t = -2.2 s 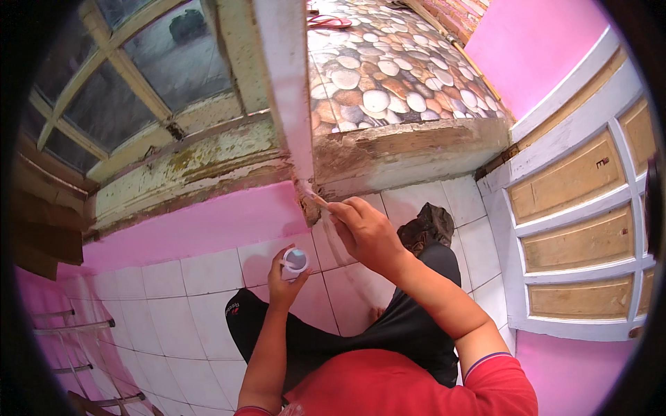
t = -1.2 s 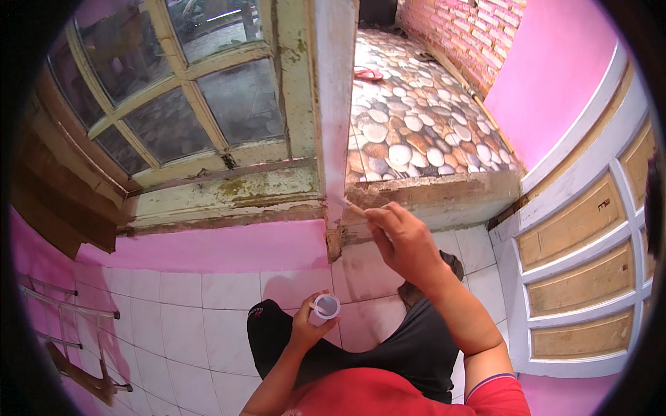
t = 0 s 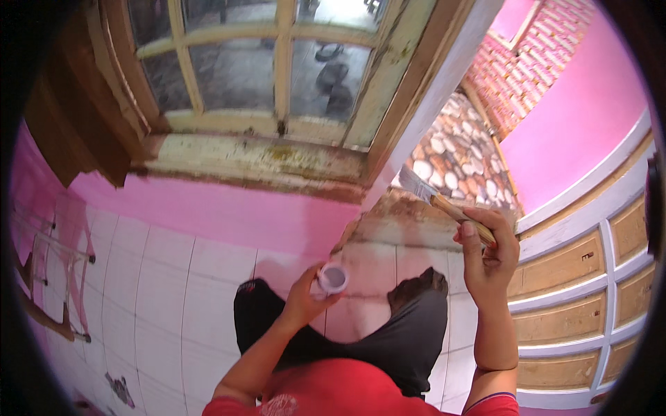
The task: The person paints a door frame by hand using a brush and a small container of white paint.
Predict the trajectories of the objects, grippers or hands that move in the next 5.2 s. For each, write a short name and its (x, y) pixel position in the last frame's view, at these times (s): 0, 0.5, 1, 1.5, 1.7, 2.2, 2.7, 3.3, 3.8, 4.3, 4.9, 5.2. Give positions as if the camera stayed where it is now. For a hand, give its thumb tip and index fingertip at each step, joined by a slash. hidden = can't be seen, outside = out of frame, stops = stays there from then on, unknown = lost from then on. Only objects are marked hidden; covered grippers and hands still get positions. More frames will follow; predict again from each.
wooden-handled paintbrush: (442, 203) (376, 282) (367, 261) (462, 198) (567, 128) hidden hidden hidden hidden hidden hidden hidden
small cup of white paint: (331, 280) (343, 274) (342, 266) (391, 228) (472, 174) hidden hidden hidden hidden hidden hidden hidden
left hand: (342, 294)/(328, 264) (352, 289)/(339, 254) (353, 280)/(338, 247) (415, 252)/(382, 195) (500, 216)/(455, 122) unknown
right hand: (463, 227)/(468, 212) (394, 291)/(395, 279) (374, 271)/(376, 261) (470, 204)/(462, 192) (579, 131)/(562, 126) unknown

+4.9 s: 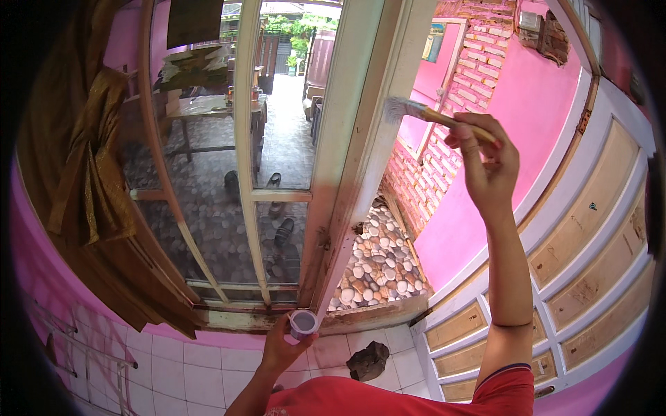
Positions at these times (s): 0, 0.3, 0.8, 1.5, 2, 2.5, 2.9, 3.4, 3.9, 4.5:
wooden-handled paintbrush: (437, 118) (411, 175) (393, 215) (387, 215) (392, 208) (373, 250) (372, 251) (369, 262) (379, 244) (416, 173)
left hand: (318, 337)/(301, 317) (319, 338)/(303, 320) (319, 341)/(303, 323) (316, 345)/(300, 327) stops
right hand: (457, 134)/(454, 124) (429, 176)/(427, 168) (407, 215)/(405, 207) (403, 214)/(401, 205) (404, 214)/(402, 205) (383, 267)/(383, 259) (382, 264)/(382, 257) (378, 273)/(378, 267) (390, 254)/(389, 250) (432, 181)/(428, 172)

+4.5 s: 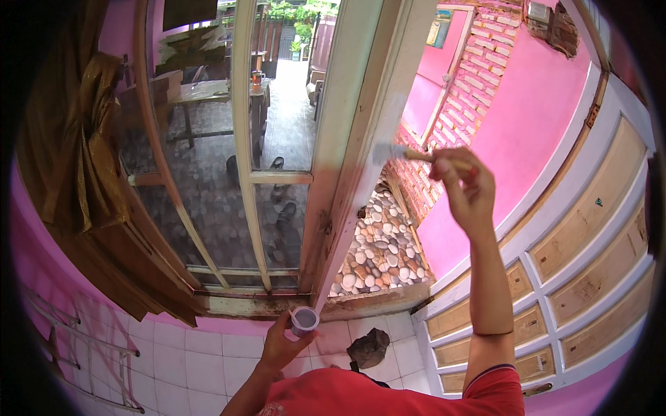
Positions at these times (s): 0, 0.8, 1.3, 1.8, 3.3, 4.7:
wooden-handled paintbrush: (418, 156) (400, 190) (451, 71) (412, 151) (325, 313) (430, 179)
small cup of white paint: (304, 320) (304, 320) (305, 320) (308, 317) (315, 311) (331, 280)
left hand: (316, 335)/(301, 316) (318, 333)/(303, 315) (320, 333)/(304, 315) (323, 330)/(308, 308) (326, 327)/(307, 294) (347, 295)/(329, 271)
right hand: (435, 165)/(431, 155) (416, 205)/(411, 189) (464, 108)/(465, 90) (433, 169)/(426, 154) (331, 318)/(333, 309) (467, 181)/(451, 178)

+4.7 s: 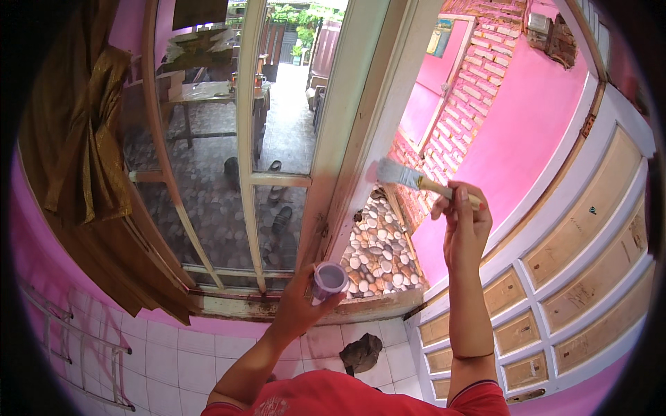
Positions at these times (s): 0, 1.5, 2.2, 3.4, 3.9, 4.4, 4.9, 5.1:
wooden-handled paintbrush: (429, 185) (466, 34) (425, 123) (398, 216) (391, 210) (407, 171) (368, 285) (344, 305)
small cup of white paint: (329, 281) (303, 314) (302, 320) (299, 323) (298, 326) (299, 325) (307, 310) (311, 306)
left hand: (344, 296)/(328, 272) (319, 328)/(303, 307) (317, 334)/(302, 315) (314, 336)/(297, 318) (313, 337)/(297, 320) (314, 337)/(298, 320) (318, 324)/(300, 290) (324, 321)/(306, 287)
right hand: (464, 188)/(449, 185) (494, 45)/(486, 33) (445, 143)/(442, 131) (408, 232)/(408, 217) (403, 219)/(398, 210) (428, 174)/(424, 166) (392, 280)/(391, 278) (362, 307)/(361, 301)

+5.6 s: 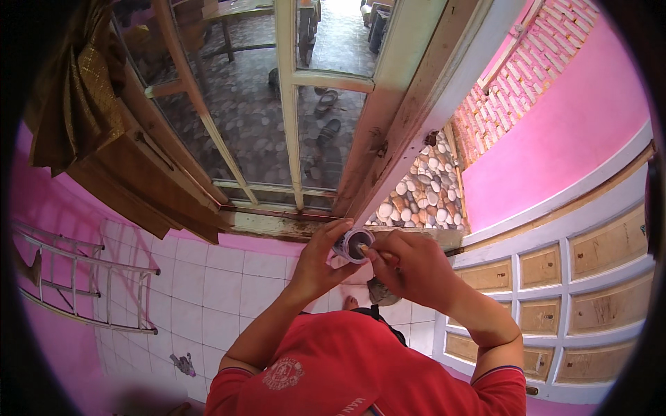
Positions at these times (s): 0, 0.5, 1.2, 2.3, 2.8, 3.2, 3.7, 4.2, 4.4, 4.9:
wooden-handled paintbrush: (369, 251) (378, 236) (432, 214) (536, 82) (562, 55) hidden (581, 24) hidden hidden hidden
small cup of white paint: (356, 245) (359, 241) (366, 233) (341, 244) (340, 250) (336, 250) (329, 254) stops
left hand: (361, 263)/(352, 222) (362, 259)/(354, 219) (379, 252)/(362, 213) (356, 261)/(338, 229) (355, 266)/(337, 238) (351, 267)/(333, 239) (343, 271)/(325, 243) stops
right hand: (373, 255)/(374, 246) (380, 236)/(387, 232) (461, 200)/(453, 206) (553, 75)/(558, 88) (577, 49)/(581, 62) unknown

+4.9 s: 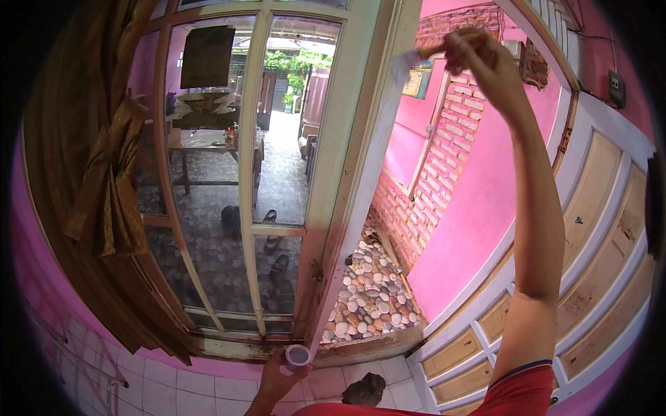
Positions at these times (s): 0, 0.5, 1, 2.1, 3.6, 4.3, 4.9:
wooden-handled paintbrush: (431, 52) (419, 72) (401, 142) (349, 305) (333, 359) (296, 379) (296, 378)
small cup of white paint: (296, 358) (292, 359) (292, 360) (280, 375) (249, 381) (267, 378) (269, 370)
left hand: (311, 369)/(294, 351) (307, 370)/(291, 351) (307, 372)/(290, 354) (294, 384)/(276, 365) (259, 393)/(244, 367) (277, 391)/(262, 364) (280, 383)/(264, 355)
right hand: (452, 37)/(447, 44) (439, 55)/(435, 62) (415, 163)/(413, 151) (356, 314)/(352, 307) (346, 361)/(346, 358) (311, 381)/(311, 378) (305, 379)/(307, 375)

